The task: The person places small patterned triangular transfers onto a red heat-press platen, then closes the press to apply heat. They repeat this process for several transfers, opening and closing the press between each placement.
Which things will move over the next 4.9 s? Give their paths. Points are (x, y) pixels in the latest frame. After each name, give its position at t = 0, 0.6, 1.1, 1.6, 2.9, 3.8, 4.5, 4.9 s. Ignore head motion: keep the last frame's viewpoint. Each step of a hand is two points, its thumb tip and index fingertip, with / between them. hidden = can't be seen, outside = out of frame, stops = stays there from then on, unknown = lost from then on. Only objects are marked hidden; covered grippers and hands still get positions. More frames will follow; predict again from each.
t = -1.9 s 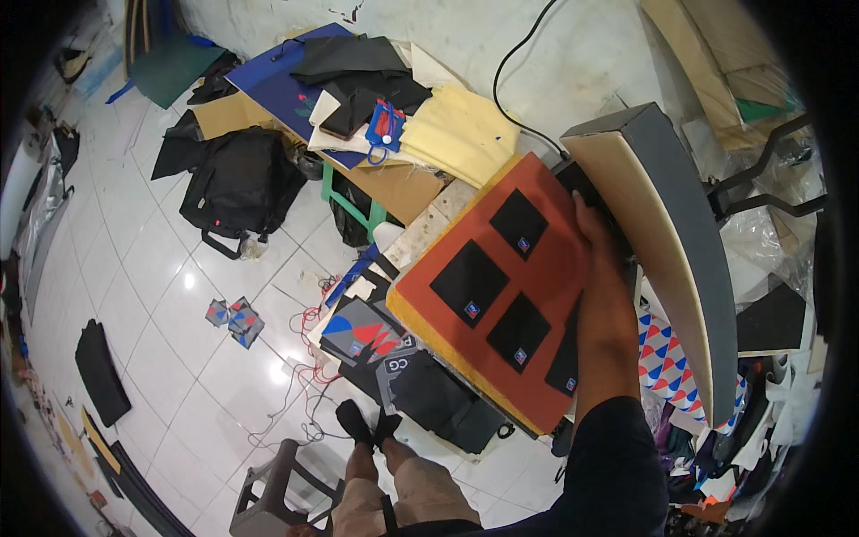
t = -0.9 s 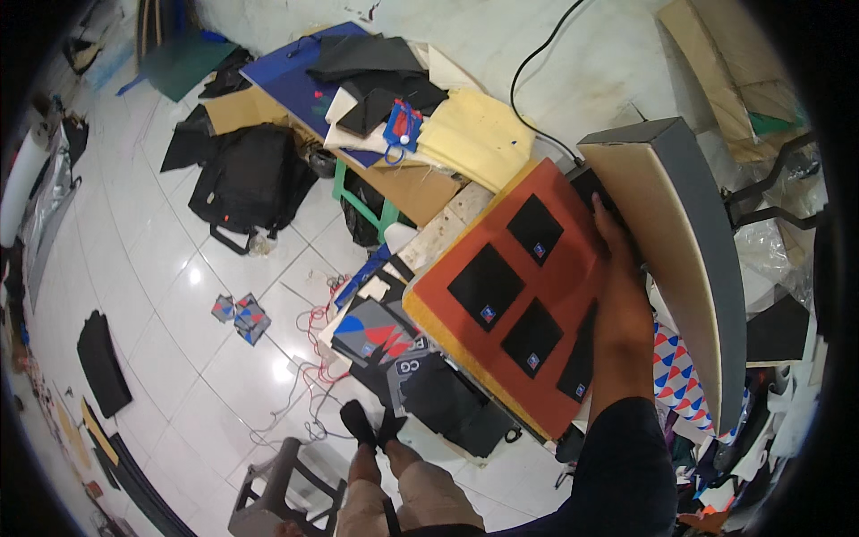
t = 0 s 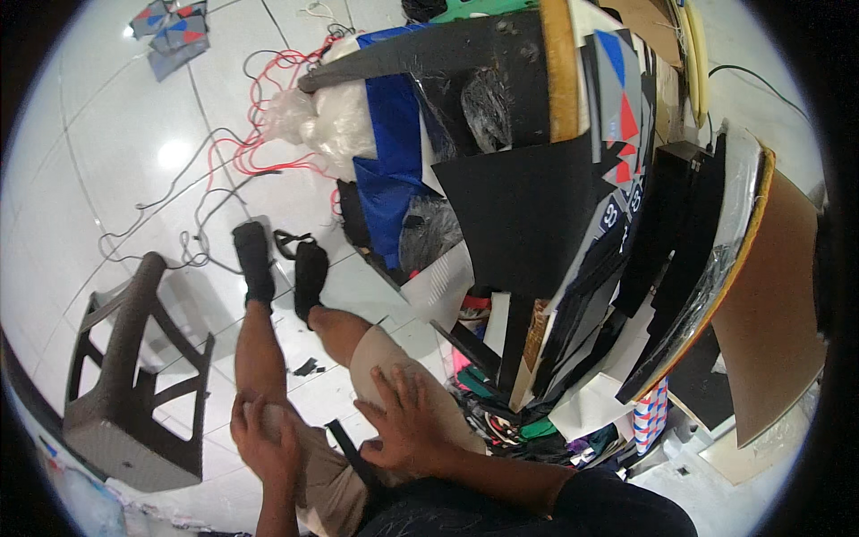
left hand: (279, 419)/(259, 400) (297, 425)/(284, 408) (296, 433)/(280, 412) (263, 401)/(255, 394) outside unknown
right hand: (368, 443)/(362, 400) (378, 445)/(381, 412) (374, 447)/(380, 415) (348, 448)/(352, 417) (586, 422)/(572, 400) unknown

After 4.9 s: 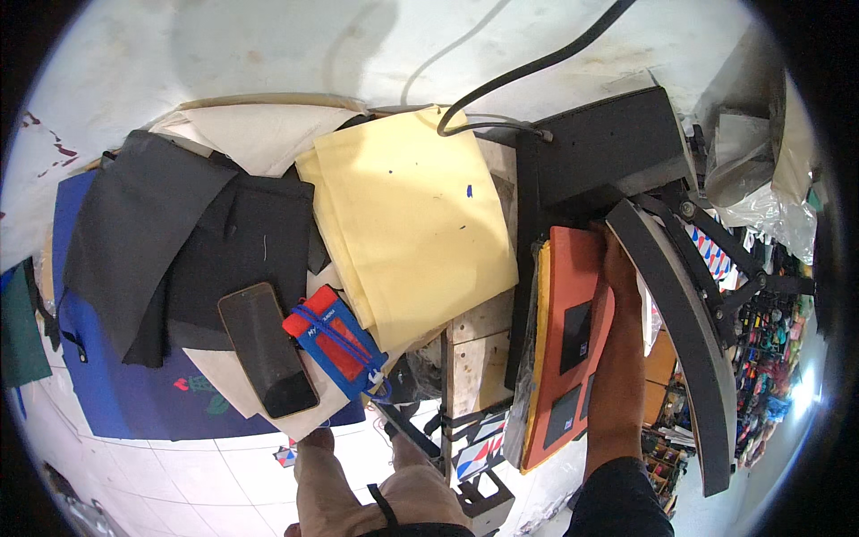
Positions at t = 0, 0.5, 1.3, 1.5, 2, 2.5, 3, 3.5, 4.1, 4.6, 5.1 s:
black fabric square with small logo: hidden hidden hidden hidden hidden (619, 411) outside outside (629, 468) (635, 369) (606, 350)
left hand: (305, 519)/(307, 517) (301, 520)/(306, 519) (295, 517)/(300, 519) (295, 520)/(300, 521) (302, 519)/(302, 519) (338, 504)/(335, 500) outside/(566, 514) (553, 536)/(555, 517) (599, 471)/(591, 460) (554, 435)/(549, 428) (450, 515)/(437, 511)
right hand: (614, 226)/(609, 217) (621, 210)/(619, 202) (618, 208)/(621, 199) (616, 218)/(622, 206) (608, 283)/(616, 259) (614, 430)/(620, 400) (576, 536)/(575, 530) (575, 520)/(585, 520) (615, 450)/(607, 448) (614, 319)/(611, 299) (588, 283)/(598, 264)

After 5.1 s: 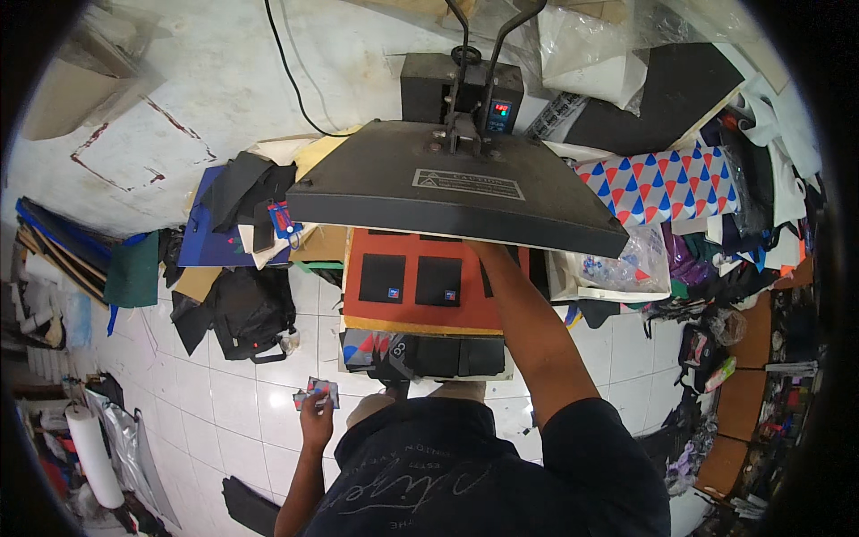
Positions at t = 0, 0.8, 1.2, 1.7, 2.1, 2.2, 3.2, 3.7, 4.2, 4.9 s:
black fabric square with small logo: hidden (492, 248) (488, 241) (508, 235) (500, 237) (497, 238) (481, 242) (486, 240) (491, 241) (490, 229)
black fabric square with small logo: (487, 279) (487, 279) (487, 279) (503, 272) (496, 268) (497, 268) (492, 282) stops
left hand: (330, 401)/(324, 393) (328, 410)/(326, 407) (348, 464)/(349, 463) (488, 319)/(491, 302) (494, 299)/(492, 289) (497, 296)/(494, 288) (490, 313)/(491, 305) (494, 314)/(494, 306) (490, 323)/(491, 311) (364, 421)/(362, 419)
right hand: (463, 207)/(473, 192) (508, 229)/(523, 215) (501, 206)/(508, 202) (523, 224)/(521, 231) (526, 233)/(522, 233) (526, 234)/(523, 232) (500, 232)/(505, 222) (503, 230)/(512, 219) (514, 231)/(524, 223) (512, 320)/(519, 307)

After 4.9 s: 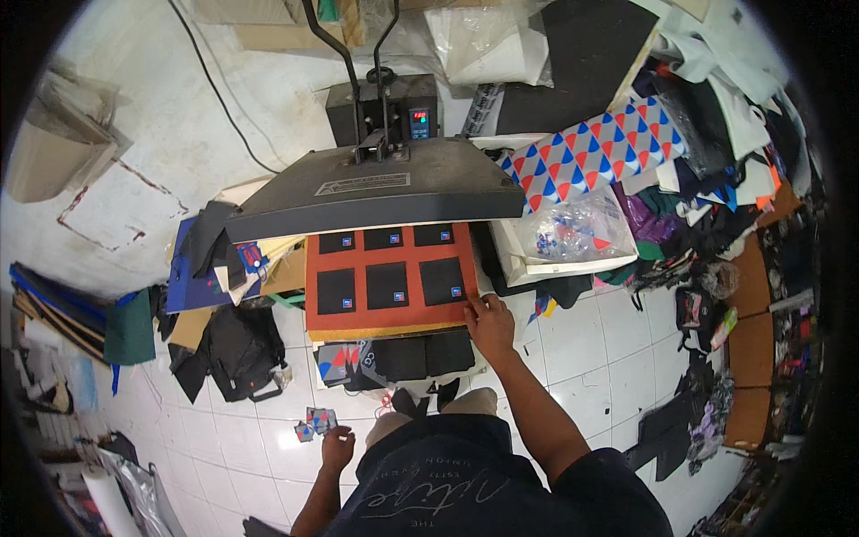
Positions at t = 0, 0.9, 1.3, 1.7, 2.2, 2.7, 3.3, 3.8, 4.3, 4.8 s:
bunch of red-and-blue patterned transfer sheets: hidden hidden hidden hidden hidden hidden (574, 255) (584, 242) (589, 239) (600, 229)
left hand: (352, 434)/(350, 433) (334, 426)/(336, 430) (388, 416)/(388, 415) (401, 440)/(400, 444) (418, 437)/(409, 435) (412, 439)/(407, 439) (416, 437)/(412, 438) (421, 432)/(416, 432) (425, 426)/(420, 428) (429, 427)/(424, 428)
right hand: (469, 312)/(474, 298) (524, 310)/(527, 302) (594, 242)/(600, 229) (573, 237)/(579, 231) (572, 238)/(580, 225) (569, 247)/(580, 230) (580, 233)/(582, 233) (592, 231)/(591, 222) (593, 229)/(595, 218) (614, 226)/(615, 216)

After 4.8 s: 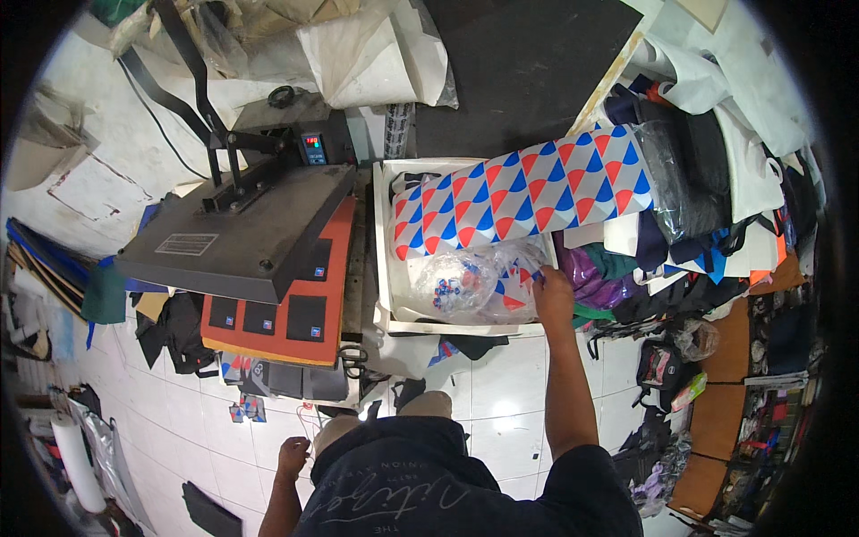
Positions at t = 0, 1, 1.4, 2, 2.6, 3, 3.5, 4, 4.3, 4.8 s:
bunch of red-and-blue patterned transfer sheets: (518, 282) (338, 366) (285, 384) (226, 381) (225, 364) (232, 364) (222, 362) (202, 359) (208, 365) (211, 365)
left hand: (307, 442)/(306, 441) (330, 376)/(338, 366) (274, 389)/(282, 384) (215, 384)/(222, 381) (210, 371)/(217, 367) (214, 371)/(220, 365) (208, 365)/(212, 359) (192, 360)/(195, 358) (197, 368)/(201, 365) (199, 368)/(203, 365)
right hand: (539, 280)/(544, 269) (362, 383)/(367, 368) (292, 383)/(296, 359) (229, 381)/(241, 370) (233, 362)/(244, 365) (240, 364)/(251, 366) (234, 342)/(242, 342) (248, 296)/(258, 295) (259, 297)/(270, 296) (259, 296)/(269, 294)

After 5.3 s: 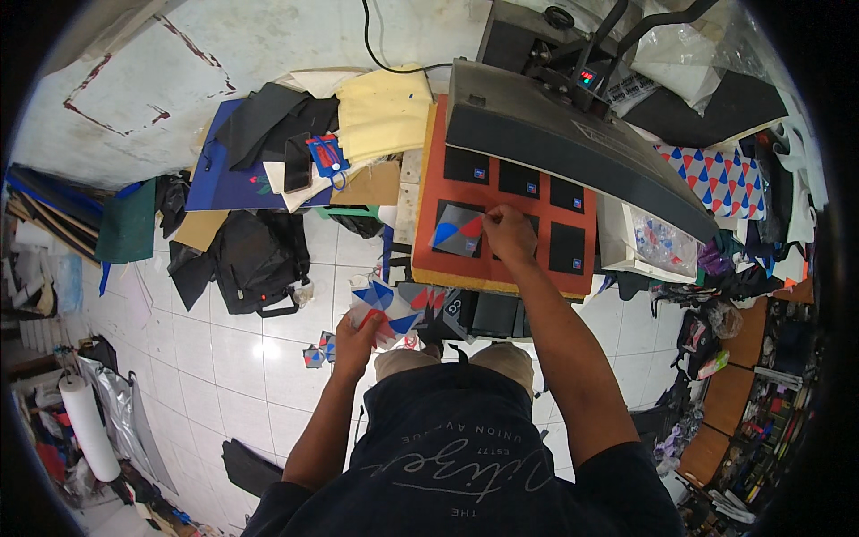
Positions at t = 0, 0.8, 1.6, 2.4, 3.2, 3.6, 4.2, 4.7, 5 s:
bunch of red-and-blue patterned transfer sheets: (385, 307) (386, 311) (385, 311) (389, 309) (430, 300) (435, 299) (429, 295) (431, 295) (429, 302)
left hand: (379, 316)/(378, 311) (381, 318)/(379, 312) (381, 318)/(377, 314) (383, 317)/(382, 311) (422, 302)/(423, 294) (422, 299)/(424, 292) (407, 293)/(410, 286) (423, 301)/(423, 298) (422, 305)/(419, 299)
right hand: (486, 217)/(491, 218) (486, 217)/(493, 217) (486, 217)/(493, 218) (494, 230)/(502, 224) (464, 304)/(468, 299) (469, 309)/(471, 301) (479, 309)/(480, 309) (452, 322)/(457, 321) (473, 287)/(478, 276)

